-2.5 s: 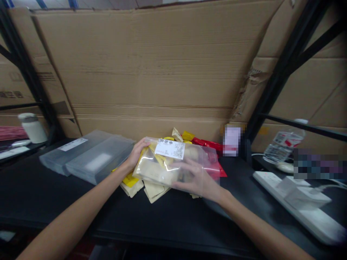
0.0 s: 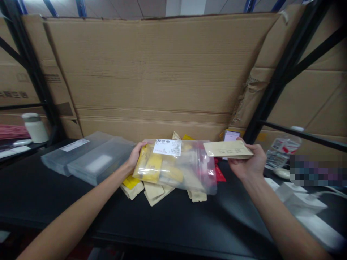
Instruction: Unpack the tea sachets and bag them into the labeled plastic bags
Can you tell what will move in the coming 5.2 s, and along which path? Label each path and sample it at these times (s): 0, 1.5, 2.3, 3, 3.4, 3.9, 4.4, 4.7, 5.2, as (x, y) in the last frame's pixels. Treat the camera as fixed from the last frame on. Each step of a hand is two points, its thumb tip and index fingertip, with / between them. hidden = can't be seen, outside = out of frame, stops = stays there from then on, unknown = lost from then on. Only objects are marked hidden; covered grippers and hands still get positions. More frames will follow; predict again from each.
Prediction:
clear labeled plastic bag: (175, 166) (174, 162) (174, 170) (176, 174) stops
beige tea sachet: (228, 149) (185, 161) (165, 172) hidden hidden hidden hidden hidden hidden
yellow tea sachet: (153, 166) hidden (153, 169) (155, 171) stops
right hand: (247, 147)/(238, 140) (200, 158)/(200, 156) (176, 182)/(163, 168) (167, 189)/(158, 178) (168, 189)/(159, 179) (169, 189)/(159, 179) (171, 189)/(160, 179) (170, 190)/(162, 177) (170, 191)/(162, 176)

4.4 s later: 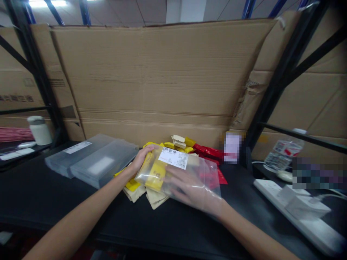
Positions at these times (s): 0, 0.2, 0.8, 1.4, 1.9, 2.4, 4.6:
yellow tea sachet: (157, 174) (157, 175) (157, 175) (159, 175) (158, 175) (163, 181) (170, 172)
right hand: (172, 192)/(162, 181) (172, 192)/(163, 179) (171, 193)/(163, 178) (172, 192)/(165, 183) (171, 194)/(163, 179) (169, 195)/(163, 177) (180, 181)/(168, 175)

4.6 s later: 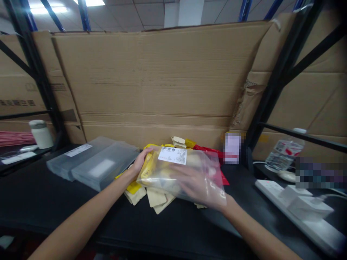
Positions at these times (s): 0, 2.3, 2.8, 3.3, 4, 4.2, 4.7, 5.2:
clear labeled plastic bag: (182, 175) (172, 156) (175, 158) (177, 160) (183, 170) (184, 170) (184, 172) (161, 138)
yellow tea sachet: (171, 173) (189, 135) (209, 147) (192, 159) (175, 175) (173, 175) (160, 173) (153, 154)
right hand: (180, 183)/(168, 177) (205, 134)/(207, 135) (218, 143)/(218, 143) (201, 158)/(202, 156) (185, 183)/(190, 189) (182, 180)/(187, 185) (181, 181)/(171, 176) (192, 173)/(188, 171)

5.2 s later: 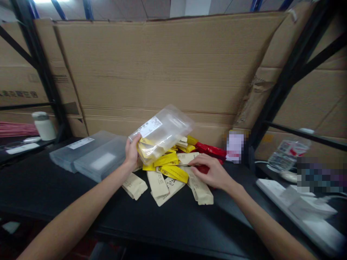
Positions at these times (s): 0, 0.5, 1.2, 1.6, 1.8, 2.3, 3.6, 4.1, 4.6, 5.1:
clear labeled plastic bag: (163, 134) (166, 138) (178, 152) (178, 155) (177, 157) (180, 160) (180, 158) (180, 156) (180, 156) (180, 159)
yellow tea sachet: (155, 149) (156, 152) (158, 159) (158, 161) (159, 162) (159, 162) (158, 159) stops
yellow tea sachet: (175, 173) (194, 166) (196, 148) (187, 157) (184, 165) (185, 168) (171, 165) (172, 162) (171, 163) (171, 165)
left hand: (141, 135)/(140, 135) (145, 138)/(143, 137) (153, 143)/(152, 141) (154, 144)/(154, 144) stops
right hand: (193, 169)/(189, 167) (202, 158)/(204, 160) (209, 149)/(207, 147) (202, 158)/(200, 153) (199, 163)/(194, 158) (196, 164)/(191, 164) (201, 154)/(198, 151) (214, 149)/(209, 148) (205, 154)/(200, 156) (198, 160)/(194, 160)

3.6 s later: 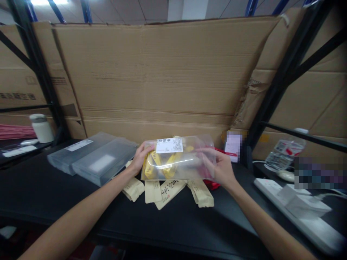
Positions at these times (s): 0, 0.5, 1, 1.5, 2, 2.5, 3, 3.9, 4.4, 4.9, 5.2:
clear labeled plastic bag: (179, 159) (179, 157) (179, 157) (179, 160) (180, 160) (181, 164) (182, 165) stops
yellow tea sachet: (170, 166) (170, 163) (170, 164) (170, 166) (171, 167) (172, 169) (176, 173) stops
right hand: (199, 155)/(196, 152) (212, 150)/(207, 149) (203, 155)/(199, 157) (197, 161)/(192, 161) (194, 163)/(189, 162) (188, 169)/(187, 176) (184, 175)/(181, 178) stops

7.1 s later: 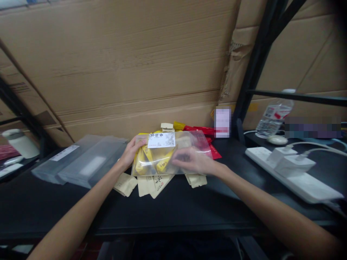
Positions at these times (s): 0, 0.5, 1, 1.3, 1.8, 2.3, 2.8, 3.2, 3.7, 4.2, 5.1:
clear labeled plastic bag: (171, 153) (171, 155) (171, 155) (171, 154) (171, 153) (175, 158) (172, 153) (169, 146) (172, 150) stops
yellow tea sachet: (165, 160) (159, 162) (160, 162) (160, 162) (159, 161) (159, 164) (166, 150) (189, 134) (212, 117) (194, 124) (214, 122)
left hand: (148, 141)/(149, 138) (147, 142)/(147, 139) (147, 142)/(147, 140) (146, 142)/(147, 139) (145, 142)/(147, 139) (148, 144)/(149, 141) (145, 142)/(145, 140) (141, 139)/(140, 138) (144, 141)/(144, 140) (146, 144)/(147, 141) (141, 141)/(144, 141)
right hand: (173, 162)/(172, 165) (172, 163)/(165, 147) (172, 165)/(165, 145) (174, 162)/(166, 155) (181, 154)/(173, 138) (170, 165)/(165, 144) (177, 156)/(180, 155) (195, 129)/(195, 128) (221, 118)/(224, 117) (202, 124)/(208, 124) (223, 118)/(227, 119)

